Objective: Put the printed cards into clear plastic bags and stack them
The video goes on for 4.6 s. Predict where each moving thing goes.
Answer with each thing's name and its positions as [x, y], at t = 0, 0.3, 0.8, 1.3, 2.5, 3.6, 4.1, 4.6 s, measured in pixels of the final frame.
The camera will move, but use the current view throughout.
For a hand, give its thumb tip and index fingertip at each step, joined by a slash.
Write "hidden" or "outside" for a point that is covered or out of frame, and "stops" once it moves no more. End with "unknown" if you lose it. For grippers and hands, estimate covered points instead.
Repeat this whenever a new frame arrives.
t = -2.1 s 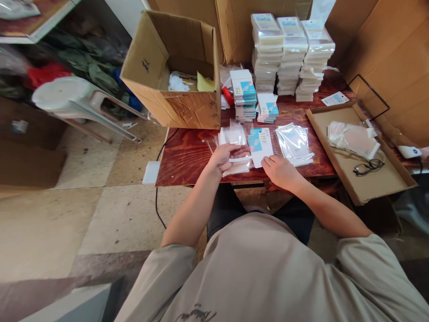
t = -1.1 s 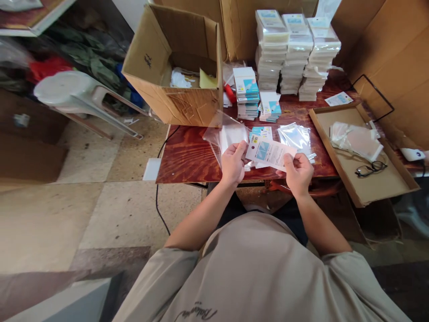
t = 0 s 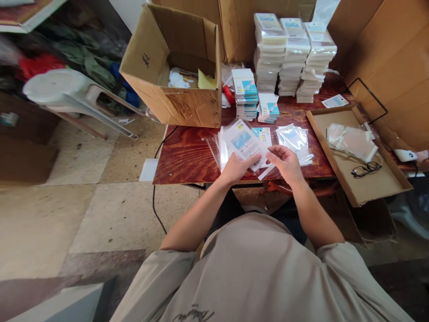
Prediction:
printed card: [246, 145] [293, 141] stops
clear plastic bag: [246, 145] [293, 141] stops
printed card: [263, 140] [263, 140] [263, 140] [263, 146] [404, 165] [278, 154] [261, 146] [249, 140]
clear plastic bag: hidden [234, 147] [233, 147] [230, 133] [223, 125] [224, 141] [220, 136] [215, 131]
left hand: [265, 155]/[262, 156] [236, 148]/[224, 143] [225, 147]/[222, 152] [228, 134]/[224, 139] [236, 136]/[230, 138] [244, 142]/[243, 142] unknown
right hand: [264, 154]/[268, 153] [304, 144]/[308, 141] [261, 168]/[262, 167] [267, 166]/[265, 169] [407, 172]/[404, 176] [288, 151]/[290, 157] unknown

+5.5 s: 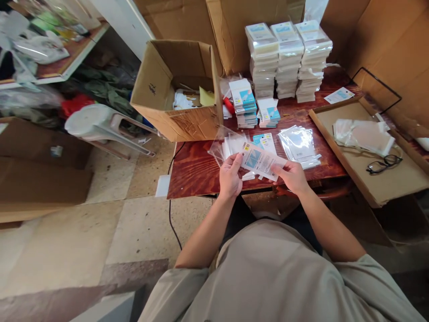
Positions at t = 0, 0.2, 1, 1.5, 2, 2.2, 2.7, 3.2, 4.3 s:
printed card: [262, 161] [263, 164] [257, 155] [302, 141] [299, 147] stops
clear plastic bag: [228, 146] [229, 148] [254, 154] [302, 141] [299, 147] stops
printed card: [265, 143] [265, 143] [265, 143] [265, 143] [265, 143] [266, 153] [263, 171] [261, 161] [246, 156]
clear plastic bag: hidden hidden hidden [242, 155] [239, 158] [238, 152] [234, 147] [232, 151] [246, 156]
left hand: [241, 155]/[240, 157] [246, 156]/[246, 159] [258, 162]/[256, 159] [245, 156]/[234, 152] [232, 157]/[227, 161] [236, 153]/[230, 153] [242, 147]/[237, 156] [259, 165]/[256, 168] [257, 164]/[255, 159]
right hand: [270, 167]/[269, 168] [269, 166]/[266, 166] [270, 168]/[274, 173] [309, 146]/[315, 142] [269, 174]/[268, 172] [275, 165]/[270, 166] [278, 164]/[281, 171] [272, 157]/[272, 156] [265, 169]/[270, 169]

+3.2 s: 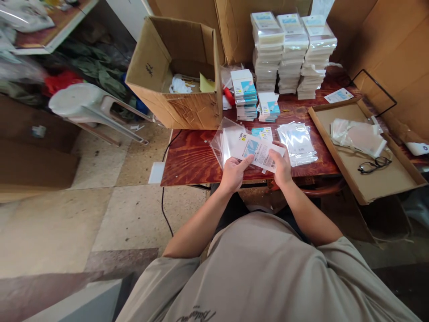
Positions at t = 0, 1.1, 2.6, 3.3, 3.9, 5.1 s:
printed card: [259, 152] [244, 146] [296, 142] stops
clear plastic bag: [231, 140] [243, 147] [296, 142] stops
printed card: [263, 135] [263, 135] [264, 160] [266, 154] [252, 155] [256, 145]
clear plastic bag: hidden hidden [234, 134] [226, 136] [224, 137] [256, 145]
left hand: [256, 156]/[253, 160] [255, 155]/[252, 152] [243, 138]/[239, 146] [251, 150]/[251, 154] [242, 149]/[243, 152] [248, 151]/[246, 157]
right hand: [270, 150]/[270, 149] [262, 161]/[267, 162] [282, 157]/[284, 168] [284, 152]/[282, 159] [260, 158]/[259, 162] [275, 151]/[277, 149]

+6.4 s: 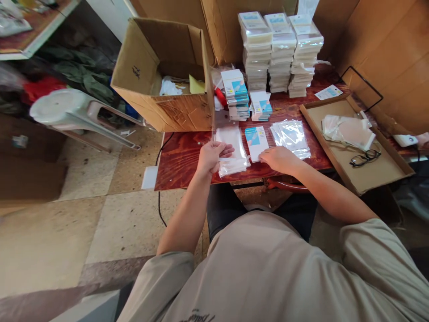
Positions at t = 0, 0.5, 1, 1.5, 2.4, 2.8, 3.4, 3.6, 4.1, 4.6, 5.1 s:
printed card: [257, 143] [255, 162] [248, 149] [244, 153] [238, 150] [248, 149] [289, 140] stops
clear plastic bag: [230, 148] [224, 143] [216, 136] [217, 137] [232, 146] [248, 149] [289, 140] stops
printed card: hidden [252, 139] [252, 139] [252, 139] [252, 139] [252, 139] [252, 139] [252, 139] [251, 159] [255, 149] [254, 156]
clear plastic bag: hidden hidden hidden hidden hidden hidden [231, 149] [232, 149] [225, 132] [215, 124] [216, 135]
left hand: [228, 142]/[224, 145] [233, 136]/[231, 141] [241, 146]/[240, 146] [233, 147]/[237, 149] [229, 150]/[230, 151] [249, 152]/[247, 151] [226, 149]/[219, 150] [222, 148]/[220, 153] [227, 136]/[228, 143] [244, 146]/[244, 150] [228, 145]/[238, 148]
right hand: [264, 159]/[264, 163] [275, 155]/[278, 159] [265, 162]/[266, 166] [257, 167]/[253, 166] [252, 166]/[254, 170] [265, 154]/[268, 148] [260, 160]/[260, 152] [260, 160]/[260, 162] [275, 152]/[275, 159] [274, 154]/[271, 158] [268, 156]/[260, 155]

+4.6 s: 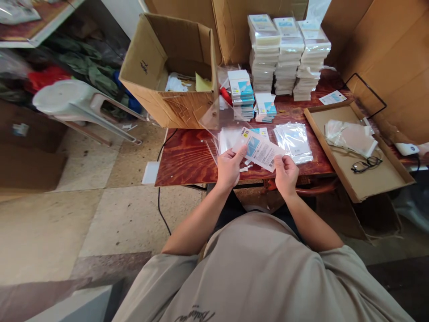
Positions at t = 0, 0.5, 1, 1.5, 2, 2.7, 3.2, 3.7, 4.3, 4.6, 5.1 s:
printed card: [260, 150] [259, 157] [253, 156] [250, 158] [240, 153] [294, 143] stops
clear plastic bag: [221, 123] [221, 134] [228, 145] [245, 156] [240, 152] [294, 143] stops
printed card: [261, 134] [261, 134] [261, 134] [261, 134] [261, 134] [261, 134] [260, 147] [259, 148] [277, 150] [268, 164] [269, 160]
clear plastic bag: hidden hidden hidden hidden hidden [234, 149] [231, 139] [227, 133] [223, 130] [231, 125] [226, 134]
left hand: [249, 147]/[248, 150] [233, 144]/[241, 148] [241, 150]/[238, 151] [240, 151]/[235, 151] [251, 157]/[246, 152] [231, 148]/[223, 146] [220, 138]/[223, 142] [233, 136]/[230, 141] [230, 133]/[231, 139] [242, 136]/[243, 141] [251, 149]/[251, 149]
right hand: [277, 156]/[274, 160] [272, 158]/[263, 156] [266, 160]/[262, 159] [264, 166]/[263, 166] [258, 165]/[265, 169] [269, 155]/[270, 147] [270, 161]/[265, 161] [271, 164]/[271, 166] [288, 149]/[290, 157] [286, 155]/[289, 166] [284, 159]/[281, 167]

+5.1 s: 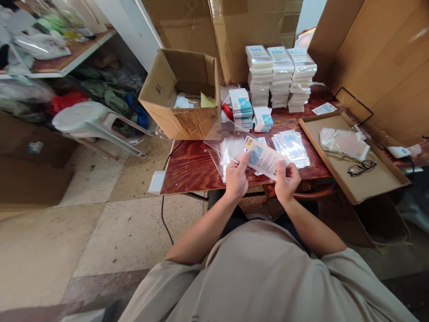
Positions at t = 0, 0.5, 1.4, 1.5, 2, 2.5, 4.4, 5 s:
printed card: [263, 158] [259, 161] [246, 154] [255, 157] [289, 147] stops
clear plastic bag: [228, 141] [235, 151] [246, 154] [255, 157] [289, 147] stops
printed card: [255, 148] [255, 148] [255, 148] [255, 148] [255, 148] [260, 144] [193, 158] [224, 132]
clear plastic bag: hidden hidden hidden hidden [235, 157] [233, 148] [241, 155] [242, 147]
left hand: [250, 153]/[250, 155] [253, 158]/[253, 160] [258, 164]/[255, 162] [260, 165]/[256, 165] [235, 156]/[225, 152] [233, 149]/[231, 151] [235, 151]/[236, 153] [248, 154]/[247, 154]
right hand: [280, 162]/[278, 170] [266, 163]/[264, 166] [260, 168]/[264, 169] [265, 162]/[267, 160] [280, 156]/[283, 149] [270, 164]/[266, 166] unknown

